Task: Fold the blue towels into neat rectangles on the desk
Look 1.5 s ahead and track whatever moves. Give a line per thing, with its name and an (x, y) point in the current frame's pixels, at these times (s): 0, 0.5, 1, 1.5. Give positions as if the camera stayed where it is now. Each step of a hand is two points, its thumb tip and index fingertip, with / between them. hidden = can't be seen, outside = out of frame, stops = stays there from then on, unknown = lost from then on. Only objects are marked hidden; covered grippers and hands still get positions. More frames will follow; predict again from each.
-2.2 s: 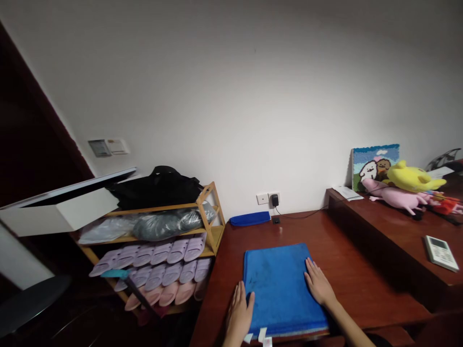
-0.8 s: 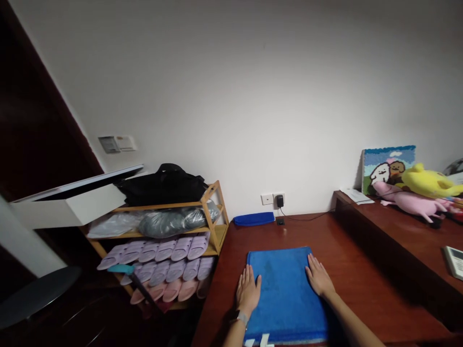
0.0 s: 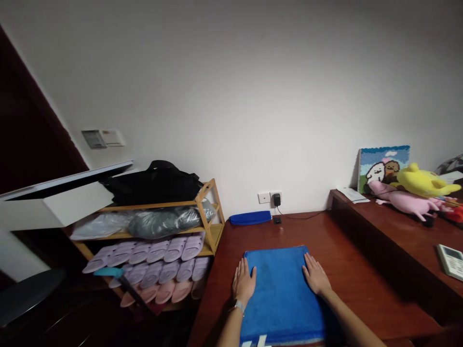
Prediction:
left hand: (253, 267)/(245, 258) (252, 269)/(245, 259) (276, 258)/(271, 247) (255, 255)/(252, 247)
right hand: (303, 266)/(305, 255) (300, 257)/(302, 247) stops

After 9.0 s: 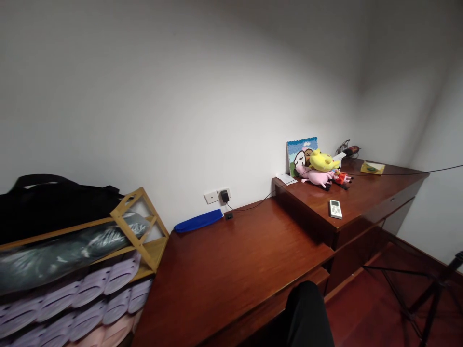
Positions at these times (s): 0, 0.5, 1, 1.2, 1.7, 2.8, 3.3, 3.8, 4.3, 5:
dark blue towel: (199, 221) (199, 221) (199, 221) (199, 221) hidden (192, 280) (220, 269) (219, 269) (205, 281) (193, 293)
bundle of blue towels with green trim: hidden hidden hidden (230, 243) (199, 230) stops

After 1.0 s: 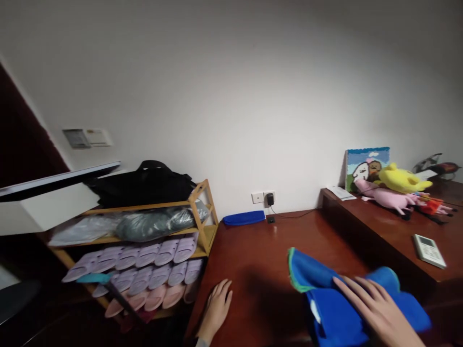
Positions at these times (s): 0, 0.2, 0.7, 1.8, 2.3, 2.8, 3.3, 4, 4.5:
dark blue towel: (244, 218) (244, 218) hidden (243, 275) (268, 273) (268, 273) (257, 281) (248, 291) (244, 288)
bundle of blue towels with green trim: hidden (279, 248) (244, 225) stops
left hand: (232, 294)/(236, 286) (222, 287)/(227, 279) (221, 292)/(227, 280) (223, 287)/(228, 279) (222, 284)/(227, 278) (302, 280)/(302, 266) (267, 317)/(278, 310) (265, 324)/(268, 316) (263, 299)/(264, 294)

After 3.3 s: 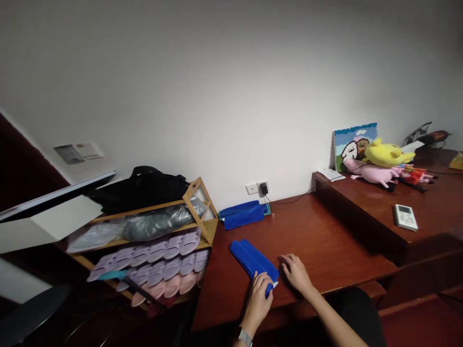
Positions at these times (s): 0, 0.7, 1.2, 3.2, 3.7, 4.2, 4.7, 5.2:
dark blue towel: (253, 262) (247, 269) (242, 267) (290, 258) (275, 246) (277, 264) (275, 272) (277, 267)
left hand: (266, 290)/(275, 284) (264, 296)/(266, 290) (260, 276)/(262, 272) (185, 234)/(184, 235) (193, 277)/(192, 276) (202, 309)/(208, 305) (203, 305)/(207, 302) (219, 295)/(220, 281)
right hand: (287, 265)/(282, 258) (268, 281)/(270, 276) (259, 288)/(263, 275) unknown

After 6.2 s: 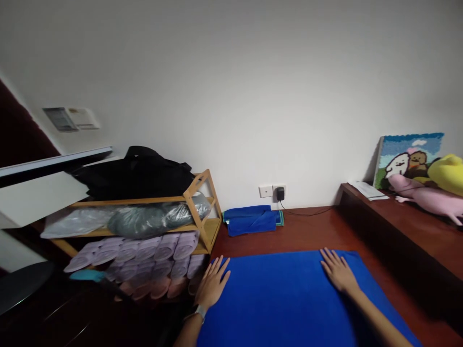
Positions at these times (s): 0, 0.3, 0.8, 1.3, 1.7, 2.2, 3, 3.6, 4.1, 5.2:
left hand: (228, 271)/(229, 258) (228, 270)/(228, 257) (230, 271)/(230, 258) (229, 270)/(229, 257) (227, 269)/(228, 256) (222, 276)/(225, 263) (228, 321)/(228, 298) (223, 318)/(223, 296) (231, 269)/(230, 258) (231, 267)/(230, 255)
right hand: (322, 264)/(321, 251) (349, 264)/(348, 251) (278, 264)/(281, 249) (272, 269)/(275, 254) (341, 262)/(340, 250) (325, 273)/(328, 258) (328, 308)/(331, 287) (375, 312)/(375, 295) (268, 276)/(271, 259) (346, 261)/(348, 251)

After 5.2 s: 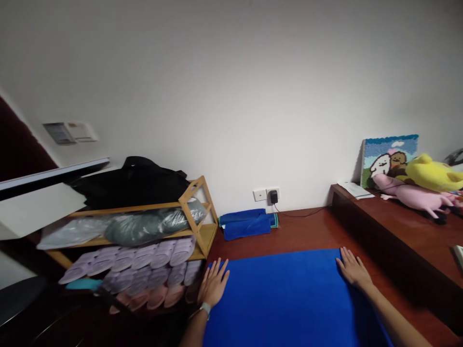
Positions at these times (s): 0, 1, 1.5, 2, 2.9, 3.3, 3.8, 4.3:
right hand: (337, 259)/(340, 249) (338, 260)/(339, 249) (320, 256)/(322, 246) (254, 277)/(259, 261) (335, 260)/(338, 249) (252, 280)/(256, 263) (321, 264)/(323, 250) (333, 261)/(335, 248)

